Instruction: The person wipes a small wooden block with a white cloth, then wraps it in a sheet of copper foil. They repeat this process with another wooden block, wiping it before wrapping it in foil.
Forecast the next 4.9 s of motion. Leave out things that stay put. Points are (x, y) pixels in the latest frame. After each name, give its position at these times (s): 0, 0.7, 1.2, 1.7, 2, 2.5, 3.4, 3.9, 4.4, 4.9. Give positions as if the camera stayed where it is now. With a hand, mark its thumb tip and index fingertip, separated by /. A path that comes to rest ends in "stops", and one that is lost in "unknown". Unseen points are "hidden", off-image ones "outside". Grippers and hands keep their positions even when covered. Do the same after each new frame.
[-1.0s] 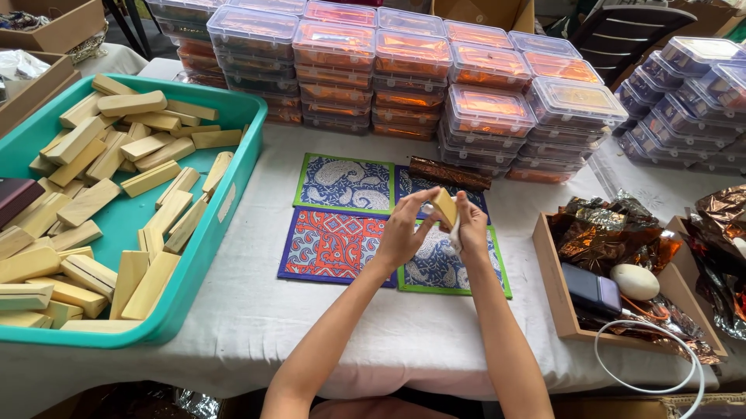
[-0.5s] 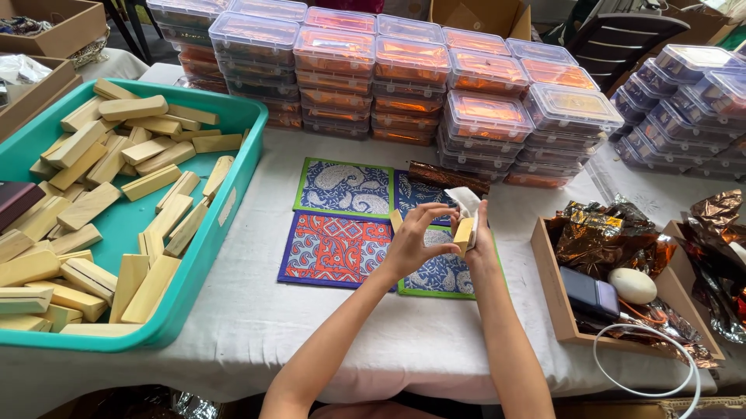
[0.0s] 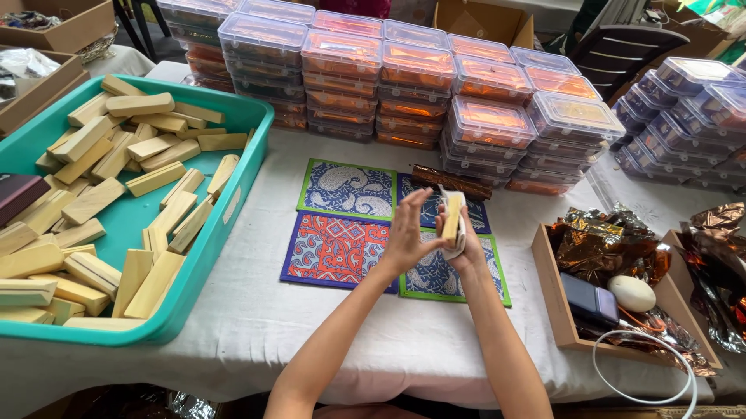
small wooden block: (451, 218) (433, 211) (433, 214) (427, 225) (443, 218) (433, 216) (444, 208) (431, 231) (426, 234) (426, 234)
small wooden block: hidden hidden hidden (407, 241) (409, 231) (420, 222) (452, 213) (431, 222) (426, 226) (426, 226)
white cloth: (459, 230) (506, 198) (519, 233) (519, 233) (519, 233) (519, 233) (519, 233) (519, 233) (518, 224) (540, 213)
left hand: (452, 250)/(432, 191) (445, 241)/(415, 184) (445, 247)/(413, 183) (415, 231)/(400, 205) (410, 225)/(392, 194) (418, 211)/(406, 190) (442, 235)/(416, 192) (419, 242)/(410, 208) (416, 221)/(405, 212) (405, 215)/(401, 210)
right hand: (466, 207)/(443, 206) (494, 205)/(507, 204) (454, 209)/(448, 198) (431, 228)/(437, 211) (448, 215)/(447, 202) (423, 224)/(431, 205) (448, 211)/(447, 198) (467, 219)/(479, 204) (493, 241)/(506, 221) (491, 227)/(511, 206)

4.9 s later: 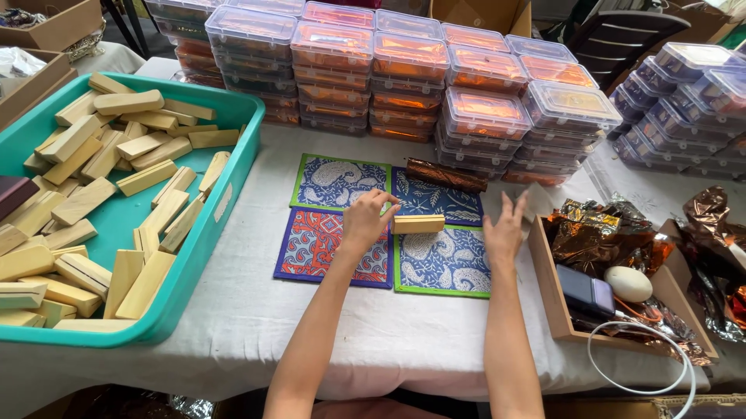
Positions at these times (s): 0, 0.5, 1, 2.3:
left hand: (398, 207)/(394, 202) (405, 239)/(406, 214) (397, 232)/(397, 202) (401, 233)/(402, 212)
right hand: (486, 217)/(506, 195) (430, 237)/(430, 208) (429, 236)/(430, 214) (431, 240)/(433, 218)

